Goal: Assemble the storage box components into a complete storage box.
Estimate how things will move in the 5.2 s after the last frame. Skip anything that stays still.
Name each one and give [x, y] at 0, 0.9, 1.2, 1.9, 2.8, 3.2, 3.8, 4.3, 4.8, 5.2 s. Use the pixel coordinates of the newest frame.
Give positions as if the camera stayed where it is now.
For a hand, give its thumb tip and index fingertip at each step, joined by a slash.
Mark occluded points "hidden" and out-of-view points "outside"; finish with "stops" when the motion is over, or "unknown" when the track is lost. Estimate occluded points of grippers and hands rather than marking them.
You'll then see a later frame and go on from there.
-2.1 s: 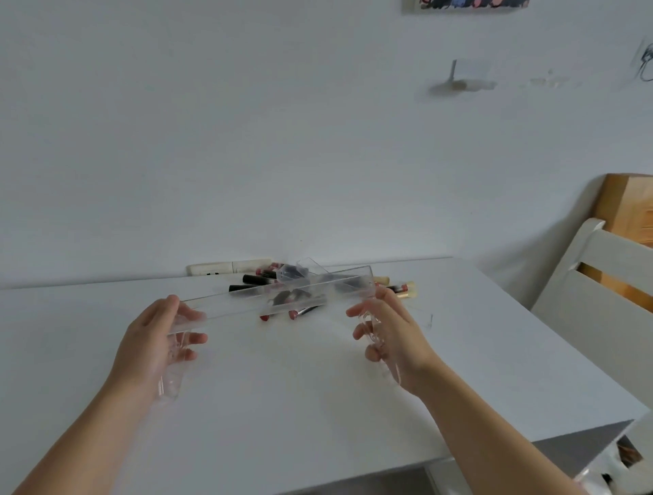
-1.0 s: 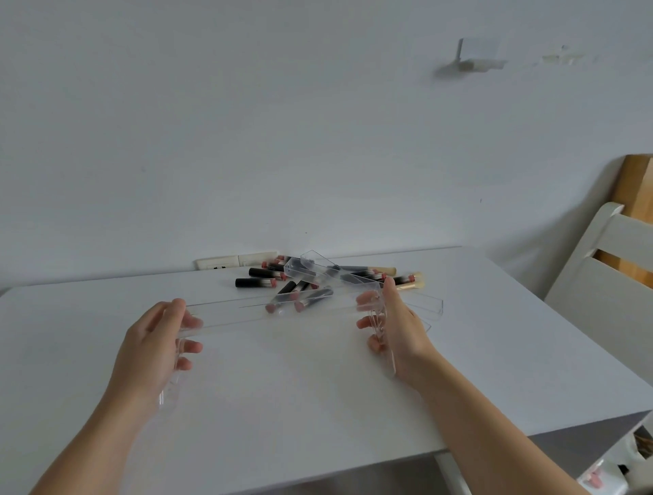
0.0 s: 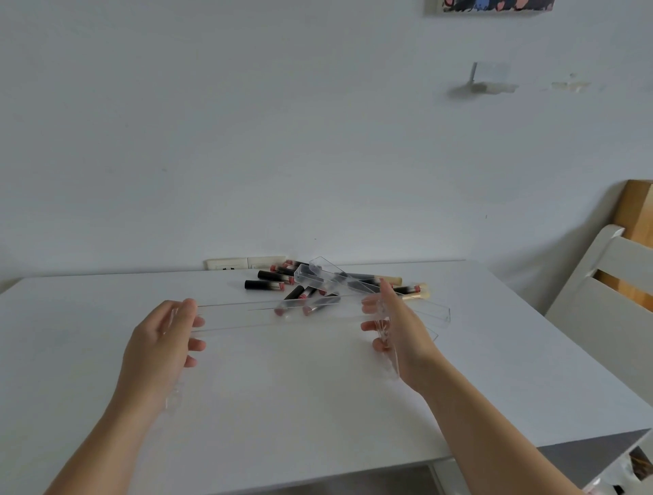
clear acrylic shelf tray: [365, 290] [365, 290] [365, 290] [365, 290] [370, 288] [370, 272] [288, 314] [290, 318] [291, 329] [292, 336]
left hand: [186, 302]/[199, 315] [191, 305]/[202, 326] [196, 306]/[208, 321] [203, 308]/[223, 312] [201, 310]/[221, 305] [202, 306]/[212, 303] [203, 305]/[215, 303] [205, 304]/[219, 303] [202, 308]/[216, 301] [206, 313]/[218, 303]
right hand: [381, 281]/[361, 303] [375, 299]/[361, 302] [375, 299]/[363, 303] [376, 297]/[366, 303] [379, 304]/[378, 287] [380, 281]/[381, 267] [302, 322]/[292, 296] [304, 325]/[294, 298] [303, 333]/[292, 304] [307, 345]/[299, 331]

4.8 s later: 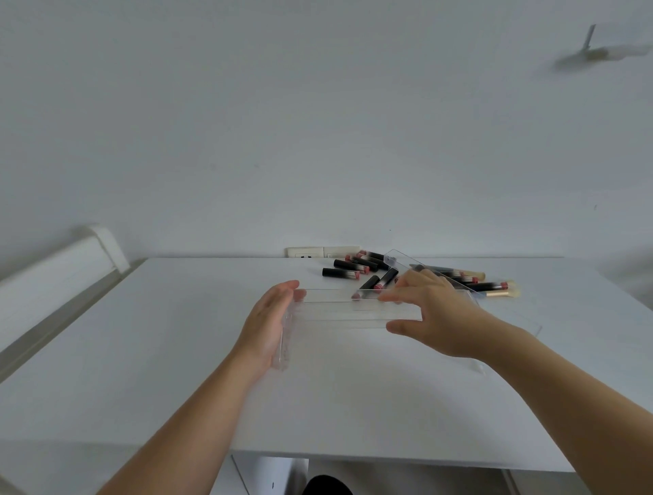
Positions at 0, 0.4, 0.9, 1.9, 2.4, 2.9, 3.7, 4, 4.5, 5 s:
clear acrylic rack frame with side panels: [375, 301] [376, 301] [381, 302] [386, 302] [384, 296] [384, 300] stops
clear acrylic shelf tray: [375, 314] [376, 321] [385, 323] [389, 325] [387, 320] [386, 323] [391, 320] stops
clear acrylic shelf tray: [456, 289] [456, 289] [456, 289] [456, 289] [462, 291] [462, 256] [392, 328] [393, 338] [394, 351] [394, 349]
left hand: [290, 289]/[301, 284] [292, 295]/[302, 286] [308, 296]/[303, 284] [315, 298]/[301, 275] [310, 295]/[297, 276] [296, 281]/[303, 280] [298, 283]/[302, 277] [305, 290]/[303, 279] [309, 295]/[300, 279] [311, 302]/[300, 279]
right hand: [384, 320]/[373, 291] [387, 332]/[379, 318] [412, 349]/[403, 324] [508, 289]/[495, 279] [476, 311]/[475, 295] [496, 284]/[494, 270] [432, 341]/[422, 313] [431, 349]/[419, 318] [433, 360]/[421, 327] [487, 328]/[484, 294]

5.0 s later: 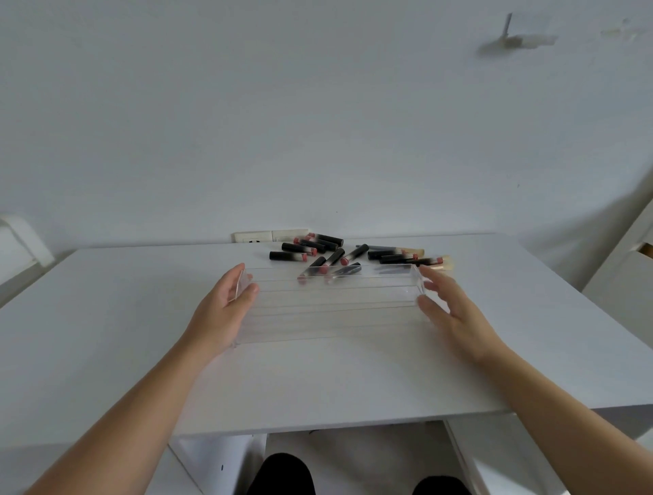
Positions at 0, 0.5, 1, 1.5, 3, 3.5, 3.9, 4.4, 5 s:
left hand: [254, 285]/[243, 262] [253, 285]/[243, 263] [253, 284]/[243, 262] [249, 286]/[236, 266] [243, 325]/[249, 296] [238, 324]/[245, 296] [235, 322]/[244, 299] [249, 307]/[237, 279] [360, 318]/[375, 312]
right hand: [418, 298]/[417, 268] [423, 317]/[406, 281] [419, 308]/[408, 279] [424, 301]/[415, 285] [419, 296]/[424, 288] [409, 318]/[409, 314] [407, 318]/[409, 319] [422, 322]/[433, 305] [423, 326]/[430, 329]

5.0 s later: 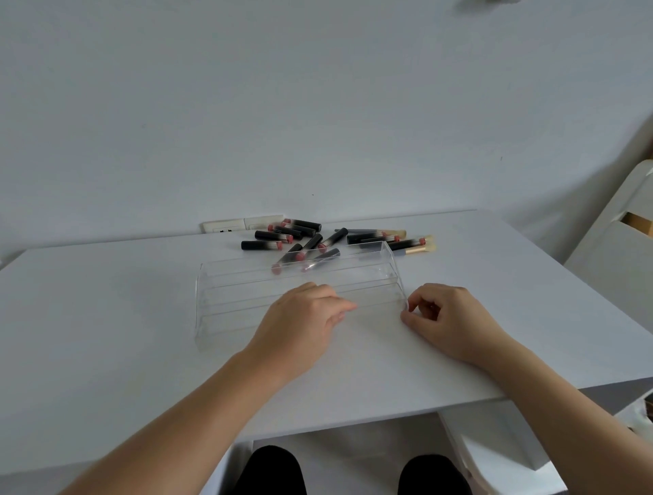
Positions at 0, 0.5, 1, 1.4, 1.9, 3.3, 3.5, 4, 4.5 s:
clear acrylic rack frame with side panels: [296, 266] [296, 265] [301, 261] [306, 259] [307, 259] [306, 259] [306, 259] [309, 258] [315, 258]
clear acrylic shelf tray: [298, 286] [296, 284] [299, 278] [301, 276] [302, 277] [301, 277] [303, 278] [308, 279] [316, 278]
clear acrylic shelf tray: [302, 311] [302, 310] [301, 304] [304, 299] [305, 302] [304, 303] [303, 304] [306, 302] [317, 298]
left hand: [338, 310]/[354, 302] [326, 317]/[353, 305] [322, 312]/[350, 300] [326, 306]/[351, 297] [336, 307]/[353, 298] [332, 310]/[352, 299] [325, 315]/[351, 303] [336, 313]/[356, 303] [219, 288]/[209, 292]
right hand: [405, 313]/[413, 317] [405, 314]/[413, 319] [405, 314]/[414, 319] [406, 314]/[415, 317] [405, 314]/[415, 319] [405, 314]/[413, 318] [405, 314]/[415, 319] [403, 291]/[421, 311] [409, 291]/[426, 309]

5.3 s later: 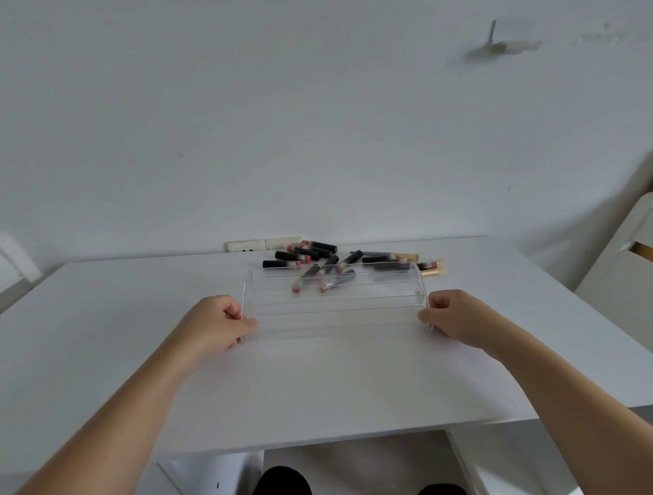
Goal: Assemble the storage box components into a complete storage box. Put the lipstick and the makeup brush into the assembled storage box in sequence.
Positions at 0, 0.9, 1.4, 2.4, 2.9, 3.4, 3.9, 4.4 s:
clear acrylic shelf tray: [335, 300] [333, 299] [332, 299] [334, 301] [335, 308] [338, 313] stops
clear acrylic shelf tray: [336, 322] [335, 321] [334, 321] [336, 323] [337, 333] [342, 336] stops
left hand: [250, 323]/[239, 326] [249, 305]/[238, 326] [243, 302]/[237, 308] [246, 280]/[248, 283] [248, 284]/[246, 290] [249, 266]/[251, 276] [294, 257]/[300, 235] [305, 266]/[303, 251]
right hand: [422, 315]/[443, 317] [413, 282]/[423, 301] [420, 289]/[422, 298] [413, 263]/[419, 279] [421, 272]/[427, 284] [434, 259]/[434, 263] [384, 256]/[382, 248] [379, 264]/[380, 258]

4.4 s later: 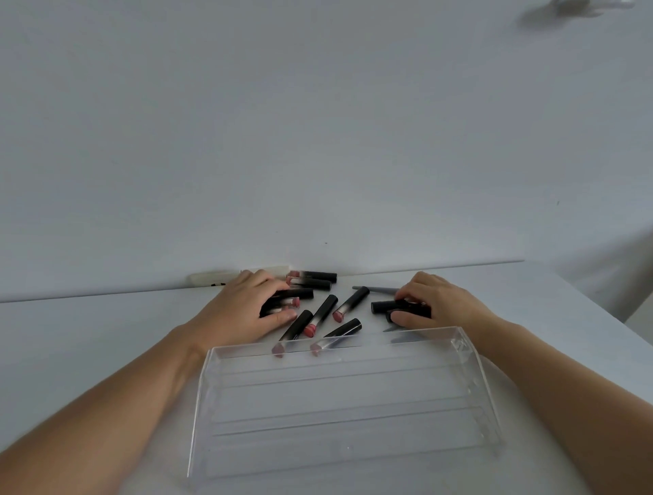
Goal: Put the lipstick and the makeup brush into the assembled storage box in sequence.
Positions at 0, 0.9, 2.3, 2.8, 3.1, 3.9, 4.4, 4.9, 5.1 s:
bunch of black and pink lipsticks: [283, 300] [277, 306] [287, 313] [289, 340] [289, 341] [284, 351] [266, 358] stops
bunch of black and pink lipsticks: [403, 309] [409, 314] [393, 312] [373, 367] [374, 381] [392, 387] stops
left hand: [293, 309]/[291, 286] [293, 318]/[260, 311] [315, 345]/[294, 317] [317, 356]/[283, 340] [318, 358]/[291, 341] [306, 358]/[299, 335] [274, 376]/[286, 336] [275, 377]/[281, 334] [274, 378]/[279, 330]
right hand: [395, 312]/[393, 298] [388, 324]/[414, 308] [363, 327]/[405, 322] [339, 372]/[387, 361] [338, 388]/[370, 355] [375, 336]/[388, 317] [395, 286]/[399, 289] [319, 289]/[310, 260] [303, 297]/[304, 260]

